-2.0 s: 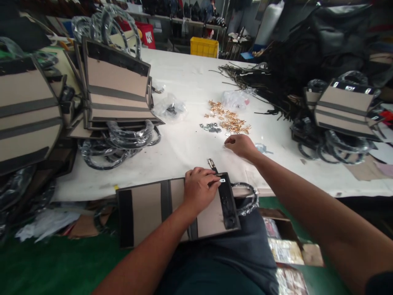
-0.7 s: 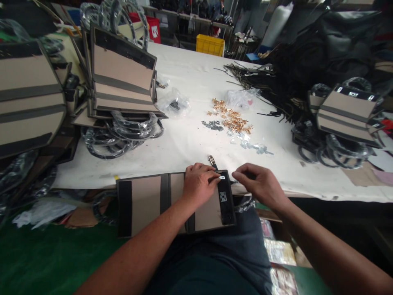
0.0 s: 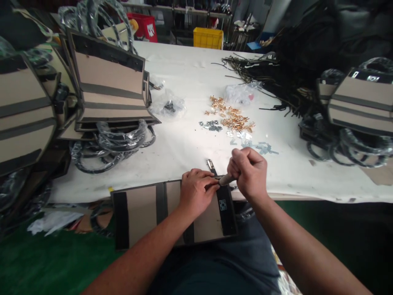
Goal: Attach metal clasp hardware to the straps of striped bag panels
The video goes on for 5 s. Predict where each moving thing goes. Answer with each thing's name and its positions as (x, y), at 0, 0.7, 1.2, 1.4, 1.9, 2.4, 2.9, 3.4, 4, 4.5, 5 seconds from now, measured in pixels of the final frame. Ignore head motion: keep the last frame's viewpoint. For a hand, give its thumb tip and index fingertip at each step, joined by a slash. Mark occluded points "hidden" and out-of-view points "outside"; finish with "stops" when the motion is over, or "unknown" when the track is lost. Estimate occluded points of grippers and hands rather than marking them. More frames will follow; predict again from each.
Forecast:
striped bag panel with gold clasps: (175, 213) (177, 217) (179, 216) (180, 216) (180, 215) (179, 221) (180, 215) (179, 213) stops
slim metal hand tool: (228, 178) (230, 177) (216, 178) (208, 185) (228, 179) (223, 177) (232, 174) (233, 176) (245, 187) (248, 189) (248, 189)
left hand: (217, 185)/(218, 183) (211, 186)/(209, 183) (213, 183)/(208, 181) (212, 181)/(206, 180) (211, 184)/(209, 182) (211, 184)/(209, 181) (213, 183)/(209, 179) (223, 248)/(228, 218) (222, 239)/(228, 207) (221, 240)/(232, 205) (223, 239)/(231, 204)
right hand: (234, 151)/(240, 167) (221, 164)/(228, 178) (197, 177)/(212, 188) (183, 188)/(203, 195) (212, 170)/(225, 184) (217, 164)/(226, 179) (220, 163)/(227, 176) (222, 164)/(228, 176) (243, 171)/(248, 184) (253, 172)/(255, 187) (250, 173)/(253, 187)

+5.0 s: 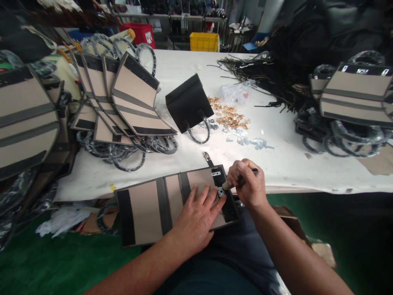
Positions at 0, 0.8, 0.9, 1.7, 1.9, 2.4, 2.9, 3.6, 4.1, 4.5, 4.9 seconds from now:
striped bag panel with gold clasps: (176, 205) (176, 205) (176, 207) (173, 207) (173, 210) (175, 206) (164, 220) hidden outside (212, 242) (179, 235)
slim metal hand tool: (238, 179) (242, 179) (240, 180) (231, 182) (213, 195) (240, 187) (313, 244) hidden hidden hidden hidden
left hand: (219, 231)/(226, 197) (222, 229)/(226, 197) (221, 229)/(225, 197) (216, 230)/(224, 199) (216, 228)/(225, 197) (215, 233)/(224, 200) (212, 229)/(222, 207) unknown
right hand: (239, 164)/(243, 178) (251, 159)/(252, 175) (254, 158)/(253, 174) (220, 168)/(227, 184) (195, 192)/(208, 202) (223, 178)/(232, 194) (301, 217)/(304, 242) unknown

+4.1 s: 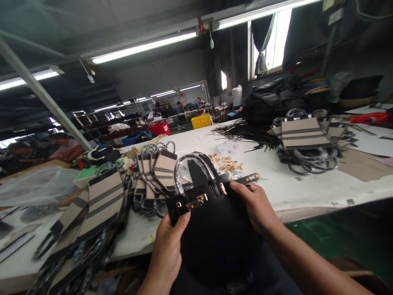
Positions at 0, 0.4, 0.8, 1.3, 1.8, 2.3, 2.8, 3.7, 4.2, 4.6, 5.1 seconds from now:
striped bag panel with gold clasps: (215, 234) (213, 222) (190, 205) (212, 209) (252, 242) (248, 222) (246, 215) (242, 214) (239, 216) (241, 215) (249, 217)
slim metal hand tool: hidden hidden hidden hidden (246, 200) (233, 199) (239, 195) (221, 205) (211, 214) (218, 211) (230, 199)
square metal backing plate: hidden hidden hidden (204, 176) (222, 236) (223, 225) (223, 220) stops
left hand: (188, 210)/(186, 203) (184, 205)/(191, 202) (176, 204)/(179, 193) (193, 212)/(180, 189) (216, 244)/(227, 229) (224, 227)/(228, 231) (225, 223)/(230, 226) (223, 221)/(229, 224) (221, 221)/(223, 220) (224, 223)/(228, 226) (226, 223)/(231, 229)
right hand: (231, 184)/(233, 195) (233, 184)/(235, 193) (214, 220)/(215, 207) (239, 189)/(235, 169) (240, 213)/(229, 202) (233, 206)/(226, 204) (231, 189)/(234, 193) (212, 205)/(220, 214) (201, 215)/(211, 223) (215, 206)/(222, 216) (230, 186)/(237, 196)

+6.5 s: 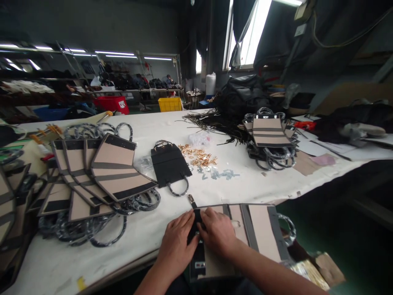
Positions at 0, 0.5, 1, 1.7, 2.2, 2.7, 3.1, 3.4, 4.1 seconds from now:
slim metal hand tool: hidden hidden hidden (205, 208) (203, 208) (202, 210) (203, 210) (205, 208) (219, 198)
small slotted metal plate: hidden hidden (237, 174) (197, 216) hidden hidden hidden hidden (201, 213)
left hand: (194, 235)/(197, 215) (196, 237)/(197, 216) (195, 237)/(197, 216) (199, 239)/(197, 216) (200, 240)/(195, 215) (200, 240)/(195, 214) (194, 217)/(191, 213) (198, 216)/(194, 222) (201, 212)/(194, 217)
right hand: (201, 223)/(202, 220) (202, 222)/(202, 217) (238, 175)/(238, 175) (203, 214)/(200, 215) (200, 218)/(197, 219) (202, 216)/(198, 217) (202, 216)/(201, 215) (203, 216)/(203, 214) (219, 177)/(220, 189)

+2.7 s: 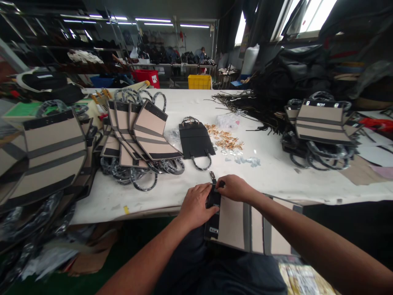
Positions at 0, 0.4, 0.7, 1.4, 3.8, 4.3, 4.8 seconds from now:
striped bag panel with gold clasps: (253, 223) (255, 223) (257, 221) (256, 218) (249, 217) (248, 221) (249, 216)
slim metal hand tool: (221, 184) (222, 185) (224, 183) (245, 176) (215, 172) (219, 176) (223, 177)
left hand: (216, 207)/(215, 186) (213, 188)/(210, 184) (216, 189)/(212, 192) (219, 186)/(213, 189) (217, 185)/(214, 188) stops
right hand: (220, 189)/(217, 190) (221, 189)/(220, 189) (222, 189)/(222, 188) (250, 155)/(247, 168) (203, 169)/(210, 179) (210, 171)/(218, 182) (215, 167)/(223, 179)

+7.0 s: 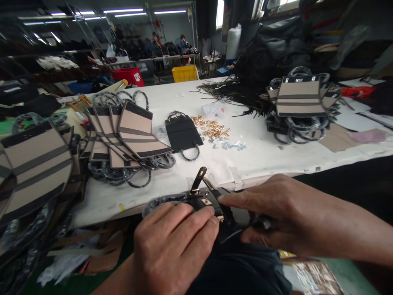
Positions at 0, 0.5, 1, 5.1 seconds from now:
striped bag panel with gold clasps: (212, 211) (230, 264) (237, 225) (293, 88)
slim metal hand tool: (260, 223) (265, 240) (258, 223) hidden
folded black bag panel with striped lining: (183, 133) (183, 133) (183, 133) (196, 204)
left hand: (210, 229)/(220, 224) (212, 245)/(222, 246) (214, 222)/(225, 223) (162, 223)/(165, 197)
right hand: (248, 238)/(218, 207) (255, 250)/(230, 236) (247, 234)/(234, 217) (197, 261)/(186, 266)

